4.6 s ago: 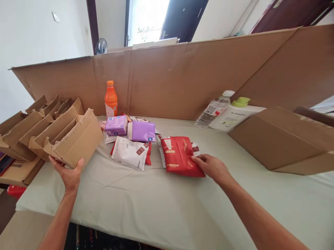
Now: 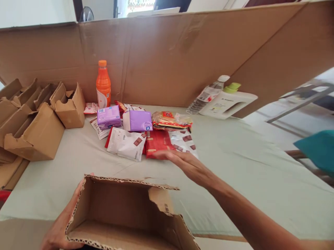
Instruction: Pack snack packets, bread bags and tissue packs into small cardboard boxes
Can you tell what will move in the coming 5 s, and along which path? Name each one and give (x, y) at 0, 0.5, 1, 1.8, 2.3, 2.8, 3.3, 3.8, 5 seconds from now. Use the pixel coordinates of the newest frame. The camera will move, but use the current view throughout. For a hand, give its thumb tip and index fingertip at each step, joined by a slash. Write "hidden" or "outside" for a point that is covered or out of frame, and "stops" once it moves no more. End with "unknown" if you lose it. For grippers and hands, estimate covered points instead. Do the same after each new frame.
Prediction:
larger cardboard box: (128, 215) (137, 197) (146, 181) hidden (182, 227) (182, 224) (181, 223) (173, 226) (159, 222)
red walnut snack bag: (158, 143) (158, 141) (191, 132) (139, 101) (139, 159) (152, 181) (146, 206) (170, 229) (170, 229)
white snack packet: (126, 144) (126, 144) (126, 144) (126, 144) (126, 144) (126, 144) (126, 144) (126, 144) (150, 200)
right hand: (161, 153)/(151, 156) (149, 153)/(145, 142) (213, 135)/(203, 130) unknown

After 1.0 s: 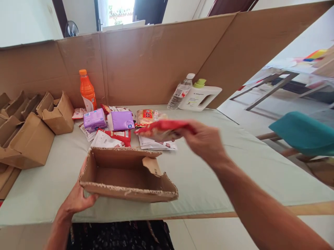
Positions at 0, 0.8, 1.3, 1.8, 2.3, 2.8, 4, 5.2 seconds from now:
larger cardboard box: (128, 175) (133, 233) (135, 201) (139, 201) (140, 201) (143, 208) (133, 207) (133, 202)
red walnut snack bag: (166, 128) (95, 108) (116, 156) (130, 174) (127, 198) (137, 209) stops
white snack packet: (106, 141) (106, 141) (106, 141) (106, 141) (106, 141) (106, 141) (123, 189) (125, 187)
white snack packet: (158, 143) (158, 143) (158, 143) (158, 143) (158, 143) (158, 143) (158, 143) (167, 147)
left hand: (97, 192)/(85, 161) (106, 145)/(95, 125) (93, 198)/(104, 198) (104, 201)/(109, 205) (106, 216)/(107, 230) (107, 226)/(113, 230) (106, 224)/(114, 224) (103, 218)/(117, 216)

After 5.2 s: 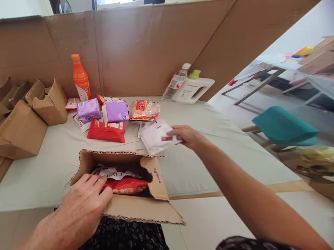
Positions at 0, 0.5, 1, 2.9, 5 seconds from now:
larger cardboard box: (123, 184) (123, 182) (122, 181) (203, 160) (226, 105)
white snack packet: (158, 136) (225, 154) (115, 170) hidden hidden
left hand: (94, 199)/(107, 198) (102, 197)/(107, 197) (100, 197)/(108, 196) (144, 170)/(162, 164) unknown
right hand: (159, 131)/(165, 133) (181, 172)/(163, 173) (137, 169)/(131, 173) (222, 181)/(222, 160) (158, 144)/(158, 139)

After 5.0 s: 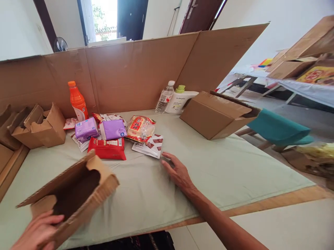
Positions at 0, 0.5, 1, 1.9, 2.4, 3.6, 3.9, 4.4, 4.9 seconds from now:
small taped cardboard box: hidden (103, 176) (105, 180) (107, 192) (119, 197) (138, 207) (133, 193) (126, 201) (127, 199)
clear and red bread bag: (141, 128) (140, 128) (158, 100) (83, 160) (104, 183) (114, 193) (115, 195) (125, 205) (125, 205)
right hand: (161, 160)/(160, 155) (143, 125)/(142, 129) (167, 132)/(158, 135) (112, 163)/(120, 173) (138, 174)/(136, 184) unknown

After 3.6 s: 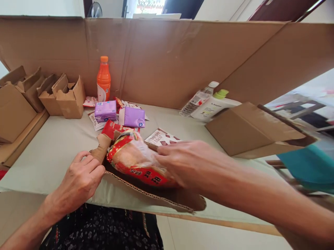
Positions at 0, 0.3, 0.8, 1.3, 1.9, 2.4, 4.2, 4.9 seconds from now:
small taped cardboard box: (149, 182) (146, 171) (139, 175) (140, 173) (133, 177) (194, 184) (249, 164) (249, 164)
clear and red bread bag: (125, 167) (124, 169) (137, 178) (137, 178) hidden hidden hidden hidden
left hand: (101, 168)/(102, 177) (105, 174)/(105, 184) (90, 190)/(87, 168) (107, 173)/(111, 163) (94, 189)/(111, 178) unknown

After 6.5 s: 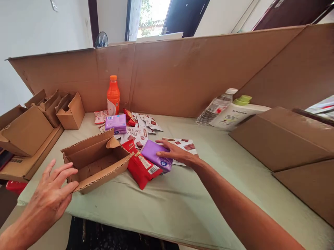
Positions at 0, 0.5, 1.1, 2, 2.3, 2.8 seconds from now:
small narrow cardboard box: (97, 162) (96, 165) (91, 180) (87, 170) (88, 170) (93, 171)
purple tissue pack: (157, 154) (155, 161) (85, 158) (82, 170) (91, 163) (89, 167)
right hand: (154, 152)/(154, 143) (151, 164)/(149, 153) (104, 167)/(98, 136) (96, 172)/(86, 159) (109, 165)/(100, 155) (103, 172)/(96, 160)

